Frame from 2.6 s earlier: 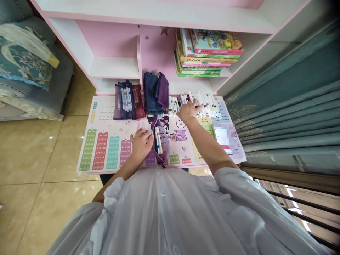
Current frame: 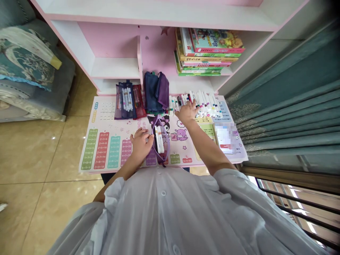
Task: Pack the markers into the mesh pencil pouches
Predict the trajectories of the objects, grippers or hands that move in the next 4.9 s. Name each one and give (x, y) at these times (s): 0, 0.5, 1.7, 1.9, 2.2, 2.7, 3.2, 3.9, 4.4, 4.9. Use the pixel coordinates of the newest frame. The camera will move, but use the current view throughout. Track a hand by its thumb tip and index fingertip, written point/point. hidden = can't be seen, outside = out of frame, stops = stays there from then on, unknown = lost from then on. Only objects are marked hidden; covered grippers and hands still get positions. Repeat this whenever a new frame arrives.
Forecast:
white marker with green tip: hidden (176, 125) (158, 140) (159, 140) (159, 140) (159, 140) (158, 140) hidden hidden hidden
white marker: hidden hidden hidden hidden hidden hidden (167, 132) (159, 139) stops
right hand: (176, 112)/(181, 111) (177, 127)/(177, 129) (171, 125)/(171, 126) (176, 116)/(175, 116) (177, 109)/(179, 110) (175, 110)/(178, 109) (172, 134)/(173, 137) (161, 146)/(162, 149) (160, 145)/(162, 149) (171, 124)/(166, 122)

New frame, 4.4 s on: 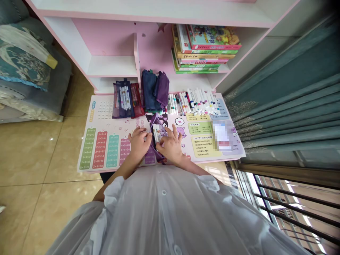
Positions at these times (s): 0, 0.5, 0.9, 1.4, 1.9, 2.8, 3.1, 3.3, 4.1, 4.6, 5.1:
purple mesh pencil pouch: (158, 139) (158, 140) (155, 140) (149, 138) (150, 134) (149, 135) (149, 135) (150, 137) (152, 136) (154, 135) (155, 135)
left hand: (150, 134)/(150, 139) (148, 135)/(150, 137) (146, 134)/(148, 136) (145, 129)/(147, 133) (159, 131)/(157, 133) (165, 134)/(165, 137) (164, 134)/(164, 138) (163, 134)/(162, 138) (158, 133)/(157, 137) (154, 132)/(153, 136) (152, 132)/(151, 136)
right hand: (159, 144)/(160, 147) (169, 122)/(164, 120) (162, 115)/(157, 116) (168, 128)/(167, 128) (170, 135)/(169, 135) (170, 138)/(169, 138) (169, 137)/(169, 138) (170, 137)/(169, 137) (172, 136)/(171, 136) (173, 135)/(174, 135) (175, 134)/(175, 134)

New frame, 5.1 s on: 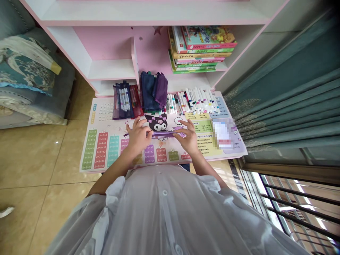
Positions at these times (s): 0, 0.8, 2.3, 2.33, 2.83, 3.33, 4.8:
purple mesh pencil pouch: (154, 135) (156, 133) (158, 133) (158, 133) (159, 132) (159, 131) (123, 103)
left hand: (151, 132)/(150, 135) (146, 131)/(145, 135) (137, 129)/(136, 133) (137, 129)/(136, 133) (135, 128)/(134, 133) (145, 132)/(142, 128) (116, 105)/(119, 111)
right hand: (174, 133)/(174, 133) (177, 132)/(178, 132) (182, 131)/(182, 130) (182, 131)/(182, 130) (183, 130)/(183, 130) (182, 131)/(181, 130) (124, 101)/(129, 106)

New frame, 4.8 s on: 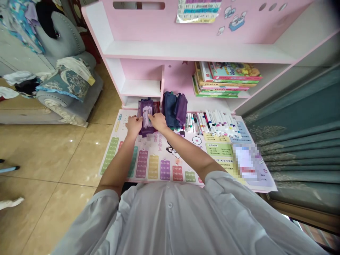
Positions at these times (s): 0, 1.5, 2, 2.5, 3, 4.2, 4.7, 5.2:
purple mesh pencil pouch: (181, 108) (181, 108) (185, 106) (187, 106) (192, 120) (183, 153) (185, 151) (186, 153)
left hand: (141, 117)/(142, 122) (180, 123)/(179, 116) (185, 125)/(189, 120) (185, 118)/(188, 118) (174, 122)/(175, 122) (164, 156)/(166, 157) (166, 157)/(168, 158) (167, 157)/(168, 158)
right hand: (148, 114)/(151, 119) (183, 142)/(182, 140) (191, 143)/(189, 141) (191, 143)/(189, 141) (197, 140)/(197, 135) (172, 158)/(174, 158) (171, 156)/(170, 159) (173, 155)/(173, 158)

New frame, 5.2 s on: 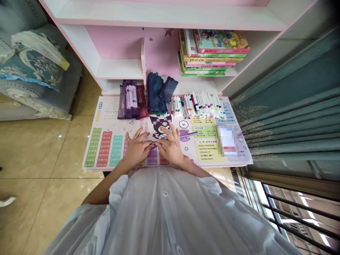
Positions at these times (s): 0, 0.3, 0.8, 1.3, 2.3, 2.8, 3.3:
purple mesh pencil pouch: (171, 139) (168, 140) (167, 140) (162, 140) (159, 139) stops
left hand: (152, 145)/(154, 145) (148, 143)/(150, 144) (146, 143)/(148, 144) (144, 142)/(145, 143) (140, 141)/(141, 142) stops
right hand: (158, 142)/(158, 145) (162, 140)/(162, 144) (164, 139)/(164, 143) (167, 138)/(168, 142) (174, 137)/(175, 140) (177, 136)/(178, 139) (180, 136)/(181, 139)

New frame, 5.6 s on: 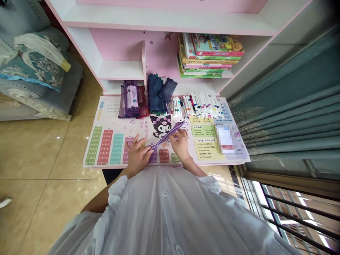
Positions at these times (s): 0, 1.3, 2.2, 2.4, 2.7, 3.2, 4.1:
purple mesh pencil pouch: (167, 135) (160, 138) stops
dark marker pen: hidden hidden (169, 107) (169, 108) (163, 126) (157, 137) (156, 145)
left hand: (151, 149)/(151, 149) (153, 135)/(153, 141) stops

